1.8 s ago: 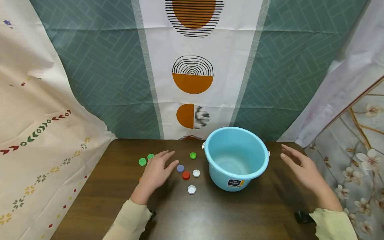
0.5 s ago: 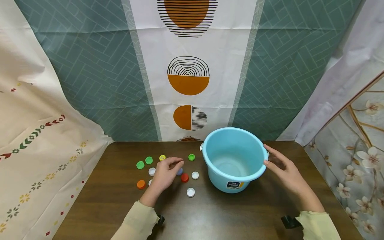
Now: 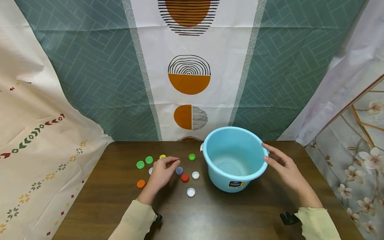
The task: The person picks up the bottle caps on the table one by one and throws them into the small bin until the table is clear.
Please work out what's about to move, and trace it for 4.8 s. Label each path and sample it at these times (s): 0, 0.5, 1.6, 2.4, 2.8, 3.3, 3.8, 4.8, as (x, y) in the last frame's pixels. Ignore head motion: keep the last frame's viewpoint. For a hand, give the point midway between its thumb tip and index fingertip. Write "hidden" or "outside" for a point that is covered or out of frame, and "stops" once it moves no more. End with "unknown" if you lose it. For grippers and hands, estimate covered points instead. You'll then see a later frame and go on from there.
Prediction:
green bottle cap: (192, 157) (192, 157) (192, 157) (188, 153) (182, 141) (187, 131) (202, 127) (229, 133)
left hand: (178, 161) (182, 157) (191, 157) (186, 155) (182, 143) (187, 132) (202, 128) (230, 135)

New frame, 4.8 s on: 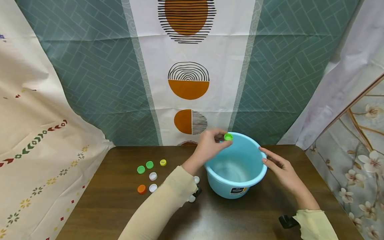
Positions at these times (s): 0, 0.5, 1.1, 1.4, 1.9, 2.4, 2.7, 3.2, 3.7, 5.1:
green bottle cap: (228, 137) (234, 142) (221, 173) stops
left hand: (229, 139) (234, 144) (237, 146) (235, 146) (225, 137) (198, 133) (186, 141) (180, 163) (179, 174) (177, 177)

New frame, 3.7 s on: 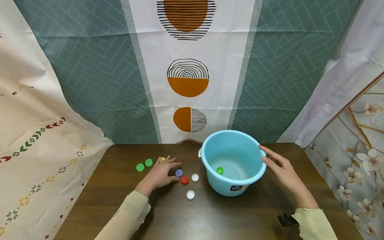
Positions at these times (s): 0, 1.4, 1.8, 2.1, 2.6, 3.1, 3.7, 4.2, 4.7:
lavender-blue bottle cap: (179, 173) (178, 172) (176, 167) (175, 163) (174, 156) (175, 149) (175, 142) (181, 138) (188, 136)
left hand: (178, 172) (176, 174) (174, 169) (174, 165) (173, 158) (174, 150) (174, 143) (179, 139) (188, 137)

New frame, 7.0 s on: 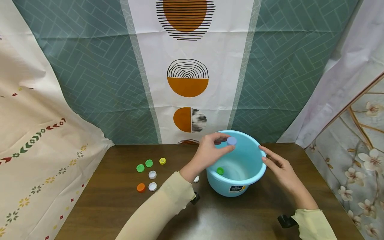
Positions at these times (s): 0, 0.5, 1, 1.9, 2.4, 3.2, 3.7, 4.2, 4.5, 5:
lavender-blue bottle cap: (232, 141) (229, 157) (226, 175) stops
left hand: (231, 143) (234, 144) (233, 143) (209, 135) (186, 139) (193, 172) (195, 178) stops

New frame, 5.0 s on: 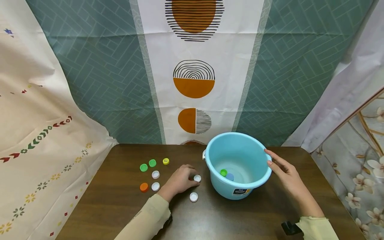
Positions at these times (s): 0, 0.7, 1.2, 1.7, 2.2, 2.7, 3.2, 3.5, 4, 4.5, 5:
white bottle cap: (197, 178) (189, 166) (183, 157) (179, 149) (183, 139) (193, 134) (204, 133) (210, 133) (223, 134) (232, 135) (239, 136)
left hand: (197, 180) (189, 168) (182, 158) (179, 149) (182, 141) (193, 136) (203, 134) (210, 134) (223, 135) (232, 136) (239, 138)

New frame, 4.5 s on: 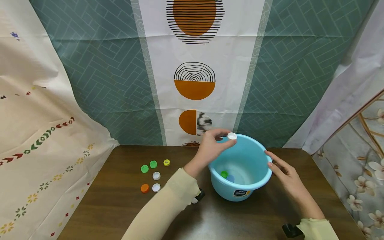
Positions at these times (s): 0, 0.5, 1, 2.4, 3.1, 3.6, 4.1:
white bottle cap: (232, 136) (239, 137) (242, 138) (234, 174) stops
left hand: (233, 138) (239, 139) (242, 140) (233, 136) (199, 134) (170, 142) (163, 151)

